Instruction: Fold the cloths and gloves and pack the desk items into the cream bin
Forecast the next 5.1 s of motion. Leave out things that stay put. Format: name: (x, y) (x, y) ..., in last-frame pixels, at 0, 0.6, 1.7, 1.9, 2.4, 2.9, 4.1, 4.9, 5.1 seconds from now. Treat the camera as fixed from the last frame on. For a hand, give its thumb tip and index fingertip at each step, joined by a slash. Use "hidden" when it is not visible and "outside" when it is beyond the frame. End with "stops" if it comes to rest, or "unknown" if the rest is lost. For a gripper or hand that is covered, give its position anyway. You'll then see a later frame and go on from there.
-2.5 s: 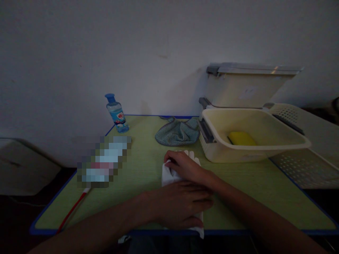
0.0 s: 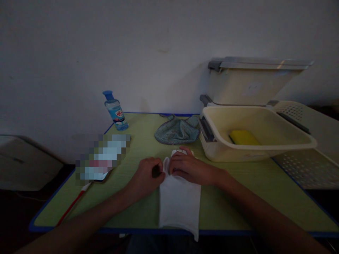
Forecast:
left hand: (161, 172)/(161, 173) (170, 193)/(175, 179) (172, 184)/(176, 170) (169, 173)/(172, 167) (167, 176)/(172, 172) (168, 177)/(175, 172) (169, 181)/(175, 166) (170, 182)/(175, 163) (170, 182)/(175, 163)
right hand: (174, 171)/(172, 177) (180, 155)/(174, 154) (178, 150)/(176, 150) (178, 149)/(176, 150) (179, 144)/(179, 145) (175, 151)/(172, 150) (177, 150)/(171, 149) (179, 150)/(177, 149) (179, 147)/(178, 148)

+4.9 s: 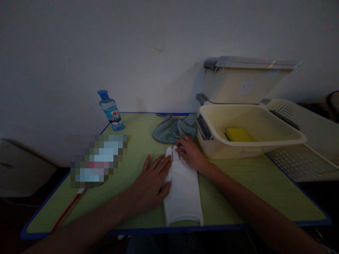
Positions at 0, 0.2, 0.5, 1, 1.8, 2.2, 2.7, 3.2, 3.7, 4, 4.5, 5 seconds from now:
white cotton glove: (182, 184) (181, 184) (182, 184) (182, 184) (182, 184) (180, 182) (174, 177) stops
right hand: (177, 149)/(175, 147) (177, 146)/(176, 147) (176, 149)/(175, 150) (181, 146)/(177, 145) (180, 147)/(179, 148) (181, 148)/(177, 148) (183, 150)/(182, 150) (184, 149)/(183, 151) (182, 151)/(181, 151) (185, 149)/(182, 150) (185, 149)/(183, 153) (187, 150)/(184, 154)

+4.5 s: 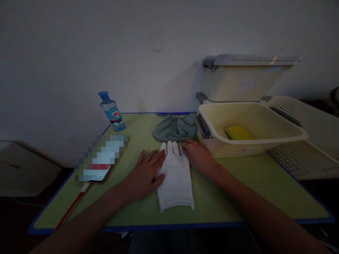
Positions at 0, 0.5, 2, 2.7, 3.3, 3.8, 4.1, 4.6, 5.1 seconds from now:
left hand: (163, 173)/(166, 156) (163, 172)/(166, 155) (168, 162)/(169, 147) (173, 171)/(182, 167) (180, 198)/(195, 187) (168, 162)/(173, 165) (158, 147)/(159, 151) (159, 148)/(161, 152) (160, 149)/(162, 152)
right hand: (185, 148)/(183, 152) (187, 149)/(184, 153) (165, 169)/(166, 146) (173, 161)/(167, 146) (175, 158)/(169, 145) (174, 156)/(168, 147) (166, 169)/(165, 170) (162, 190)/(161, 189) (160, 188)/(159, 188)

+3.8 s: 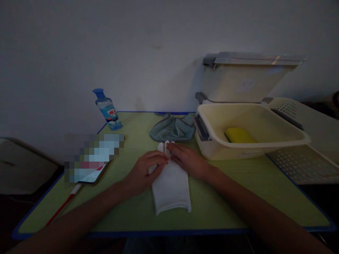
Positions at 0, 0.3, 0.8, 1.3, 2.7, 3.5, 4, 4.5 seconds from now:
left hand: (164, 164)/(169, 167) (154, 147)/(156, 151) (156, 149)/(158, 153) (157, 150)/(159, 153) (159, 152)/(161, 156) stops
right hand: (172, 157)/(165, 148) (163, 171)/(161, 172) (158, 193)/(157, 191) (155, 191)/(154, 191) (158, 180)/(156, 179) (157, 188)/(152, 169) (157, 190)/(152, 170) (160, 183)/(154, 168)

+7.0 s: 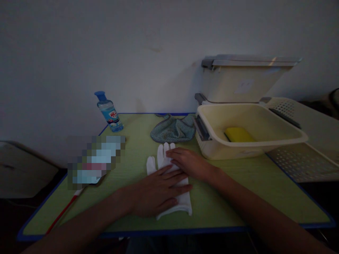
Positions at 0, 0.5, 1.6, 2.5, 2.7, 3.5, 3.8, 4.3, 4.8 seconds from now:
left hand: (179, 202)/(193, 188) (179, 203)/(191, 190) (151, 187)/(159, 190) (148, 185)/(153, 190) (145, 185)/(152, 190) (153, 208)/(158, 207) (150, 206)/(157, 209) (147, 205)/(158, 210) (153, 204)/(160, 210)
right hand: (173, 160)/(166, 157) (173, 161)/(166, 157) (186, 173)/(181, 176) (196, 185)/(188, 193) (196, 186)/(188, 193) (194, 186)/(185, 190) (189, 190)/(183, 192) (189, 187)/(189, 192) (191, 187)/(192, 193)

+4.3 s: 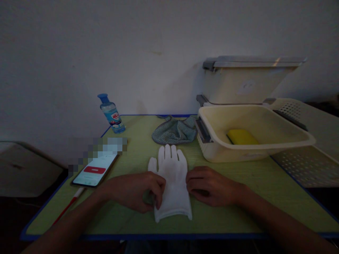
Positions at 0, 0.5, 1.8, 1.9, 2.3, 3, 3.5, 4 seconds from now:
left hand: (147, 208)/(158, 214) (154, 207)/(160, 213) (169, 172)/(170, 160) (161, 159)/(161, 154) (161, 175)/(156, 161) (155, 165)/(153, 160) (158, 164)/(154, 161) (159, 164)/(158, 161)
right hand: (190, 190)/(190, 195) (192, 190)/(193, 197) (185, 213)/(170, 168) (186, 213)/(169, 173) (186, 212)/(170, 181) (186, 212)/(167, 184) stops

